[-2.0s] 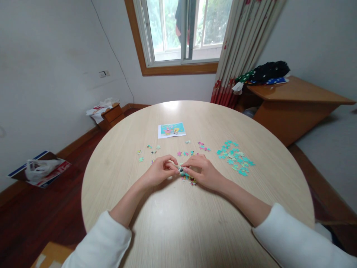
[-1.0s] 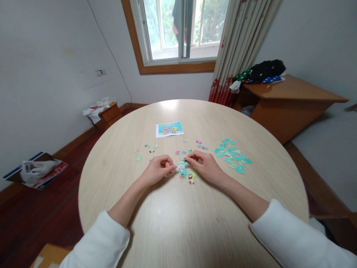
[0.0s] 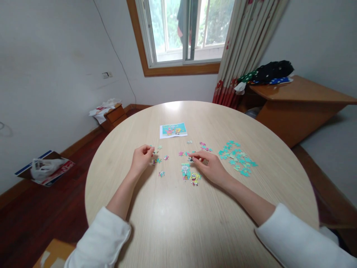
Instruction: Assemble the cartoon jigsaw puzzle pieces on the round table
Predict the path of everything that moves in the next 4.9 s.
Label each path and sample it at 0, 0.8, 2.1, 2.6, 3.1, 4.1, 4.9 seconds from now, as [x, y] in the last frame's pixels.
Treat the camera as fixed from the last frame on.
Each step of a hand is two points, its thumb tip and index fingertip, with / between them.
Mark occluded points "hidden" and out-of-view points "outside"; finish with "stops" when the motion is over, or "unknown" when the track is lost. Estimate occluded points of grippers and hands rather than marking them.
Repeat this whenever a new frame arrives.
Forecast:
small light green and dark puzzle piece: [153, 153] [159, 158] [149, 149] [150, 154] stops
light blue, white and pink puzzle piece: [162, 174] [162, 174] [162, 174] [162, 174] [162, 174] [162, 172] [167, 159]
left hand: [156, 148]/[154, 153] [162, 158]/[159, 161] [152, 149]/[149, 150] [152, 154]/[150, 155] [150, 154]/[150, 155] [164, 175]/[160, 173] [169, 159]/[166, 158]
right hand: [193, 158]/[188, 158] [197, 156]/[191, 156] [190, 162]/[185, 161] [191, 163]/[185, 162] [191, 162]/[185, 161] [192, 161]/[187, 161] [203, 156]/[201, 151]

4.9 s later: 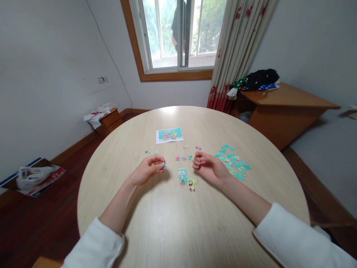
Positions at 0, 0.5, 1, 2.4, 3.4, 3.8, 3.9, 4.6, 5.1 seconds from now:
light blue, white and pink puzzle piece: [164, 165] [164, 166] [164, 167] [181, 177] [182, 174] stops
left hand: [166, 165]/[163, 164] [165, 167]/[164, 165] [165, 167]/[164, 164] [184, 177]/[177, 175] [182, 176]/[176, 173] stops
right hand: [200, 161]/[198, 156] [198, 157]/[201, 156] [196, 164]/[198, 154] [182, 176]/[179, 177] [182, 174]/[180, 173] [182, 173]/[180, 171] [183, 173]/[180, 171] [183, 172]/[182, 172] [183, 173]/[183, 174]

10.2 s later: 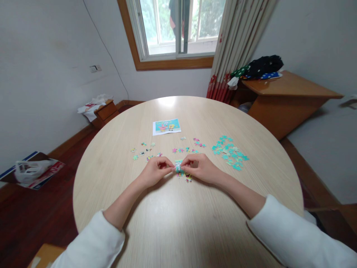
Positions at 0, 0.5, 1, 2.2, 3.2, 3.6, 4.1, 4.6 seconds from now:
light blue, white and pink puzzle piece: [178, 168] [178, 168] [178, 168] [179, 178] stops
left hand: [175, 169]/[174, 171] [176, 170]/[174, 172] [175, 170]/[174, 171] [176, 180]/[174, 182] [174, 183]/[172, 186] stops
right hand: [180, 168]/[181, 171] [179, 168]/[181, 171] [179, 169]/[181, 171] [185, 177]/[183, 182] [188, 180]/[186, 186] stops

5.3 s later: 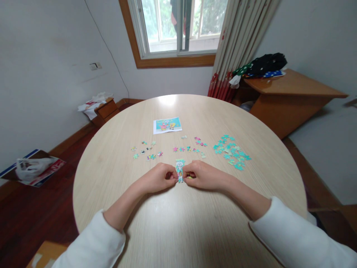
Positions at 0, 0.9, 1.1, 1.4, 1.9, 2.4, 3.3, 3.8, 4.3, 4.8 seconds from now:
right hand: [189, 178]/[188, 183] [188, 180]/[186, 183] [187, 179]/[184, 182] [187, 179]/[183, 183] [189, 178]/[185, 185] [186, 179]/[179, 181] stops

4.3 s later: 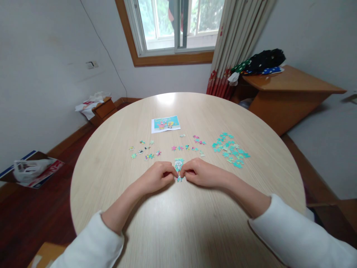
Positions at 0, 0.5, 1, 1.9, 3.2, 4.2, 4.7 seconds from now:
left hand: [169, 176]/[178, 180] [169, 177]/[178, 181] [169, 174]/[178, 179] [165, 168]/[173, 170] [147, 150]/[151, 150] [131, 144]/[134, 141] [126, 144]/[129, 141]
right hand: [188, 175]/[179, 182] [187, 174]/[179, 181] [186, 169]/[181, 176] [189, 164]/[186, 170] [190, 156]/[184, 155] [190, 155]/[185, 156] [190, 157]/[185, 159]

